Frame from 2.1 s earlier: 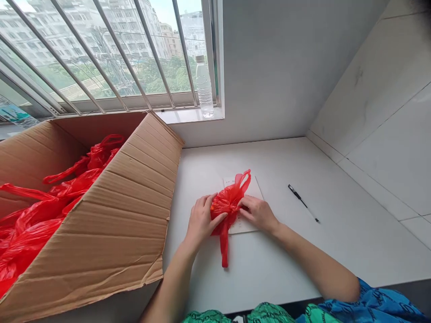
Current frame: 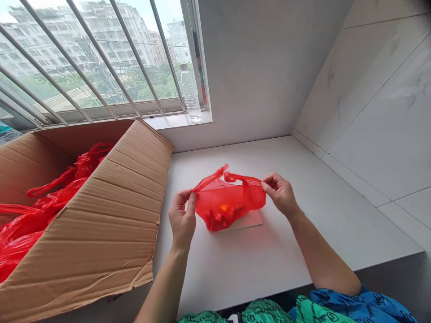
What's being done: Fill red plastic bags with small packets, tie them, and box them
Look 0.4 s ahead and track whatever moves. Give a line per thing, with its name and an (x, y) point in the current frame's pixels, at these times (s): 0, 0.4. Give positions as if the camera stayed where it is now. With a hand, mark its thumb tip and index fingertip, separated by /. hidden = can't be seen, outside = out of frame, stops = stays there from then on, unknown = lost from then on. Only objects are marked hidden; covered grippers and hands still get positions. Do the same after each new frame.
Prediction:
red plastic bag with small packets: (228, 205) (236, 209)
left hand: (197, 195)/(197, 193) (216, 212)/(220, 202)
right hand: (261, 184)/(263, 188) (264, 180)/(268, 170)

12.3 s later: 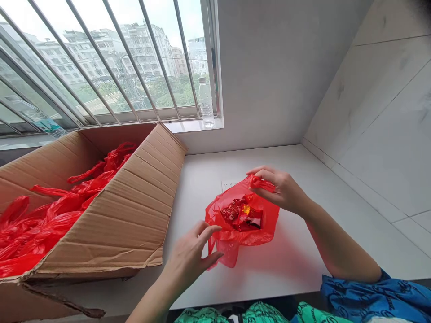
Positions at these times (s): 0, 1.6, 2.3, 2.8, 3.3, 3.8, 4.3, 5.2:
red plastic bag with small packets: (241, 216) (232, 195) (229, 199) (228, 206) (229, 202) (231, 197) (233, 205) (235, 205)
left hand: (219, 252)/(220, 233) (211, 197)/(210, 186) (207, 163)/(212, 167) (217, 201)/(214, 191) (223, 188)/(224, 175) (214, 173)/(214, 175) (234, 187)/(232, 191) (237, 190)/(232, 192)
right hand: (254, 187)/(254, 188) (257, 198)/(247, 166) (257, 157)/(242, 162) unknown

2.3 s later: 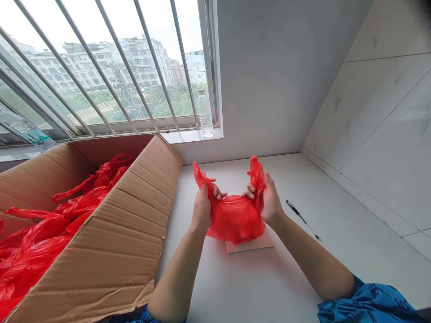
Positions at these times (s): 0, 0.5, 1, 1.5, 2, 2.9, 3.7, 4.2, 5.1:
red plastic bag with small packets: (235, 218) (233, 225) (234, 219) (236, 215) (239, 224) (241, 225) (244, 217) (262, 198) (272, 194)
left hand: (210, 179)/(215, 182) (221, 219)/(218, 207) (227, 204)/(228, 189) (217, 188)/(217, 190) (238, 202)/(236, 207) (243, 207)/(237, 209) (237, 196)/(236, 187) (231, 191)/(230, 184) (224, 188)/(223, 182)

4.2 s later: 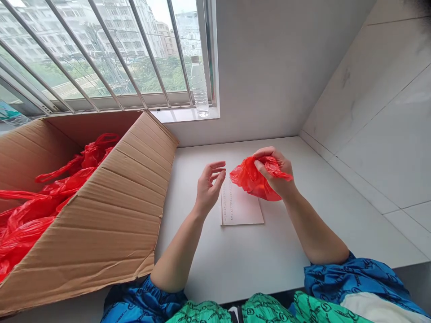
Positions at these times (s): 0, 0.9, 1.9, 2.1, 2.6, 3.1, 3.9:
red plastic bag with small packets: (257, 179) (267, 175) (241, 190) (239, 194) (234, 206) (236, 203) (234, 184)
left hand: (225, 172)/(225, 165) (218, 169)/(217, 164) (224, 170)/(236, 168) (229, 173)/(234, 177) (231, 176)/(234, 185) (235, 182)/(236, 180) (207, 166)/(204, 160)
right hand: (258, 161)/(257, 157) (278, 153)/(277, 146) (243, 172)/(241, 162) (240, 173)/(237, 169) (238, 178)/(237, 176) (241, 169)/(239, 167) (261, 155)/(259, 152)

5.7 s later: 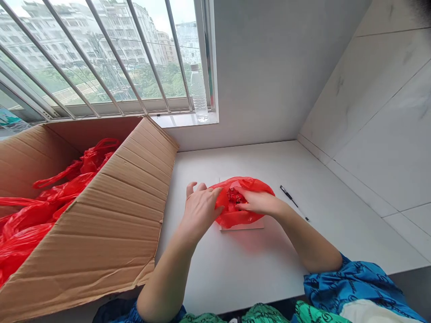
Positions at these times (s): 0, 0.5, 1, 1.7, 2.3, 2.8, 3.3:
red plastic bag with small packets: (241, 203) (246, 203) (244, 201) (244, 200) (249, 200) (248, 201) (251, 203)
left hand: (215, 204)/(222, 198) (221, 205)/(231, 195) (221, 201)/(228, 191) (228, 193)/(224, 204) (232, 199)/(237, 201) (233, 201)/(237, 201) (240, 219)/(227, 231)
right hand: (239, 206)/(238, 200) (248, 184)/(247, 196) (243, 194)/(240, 192) (238, 199)/(234, 196) unknown

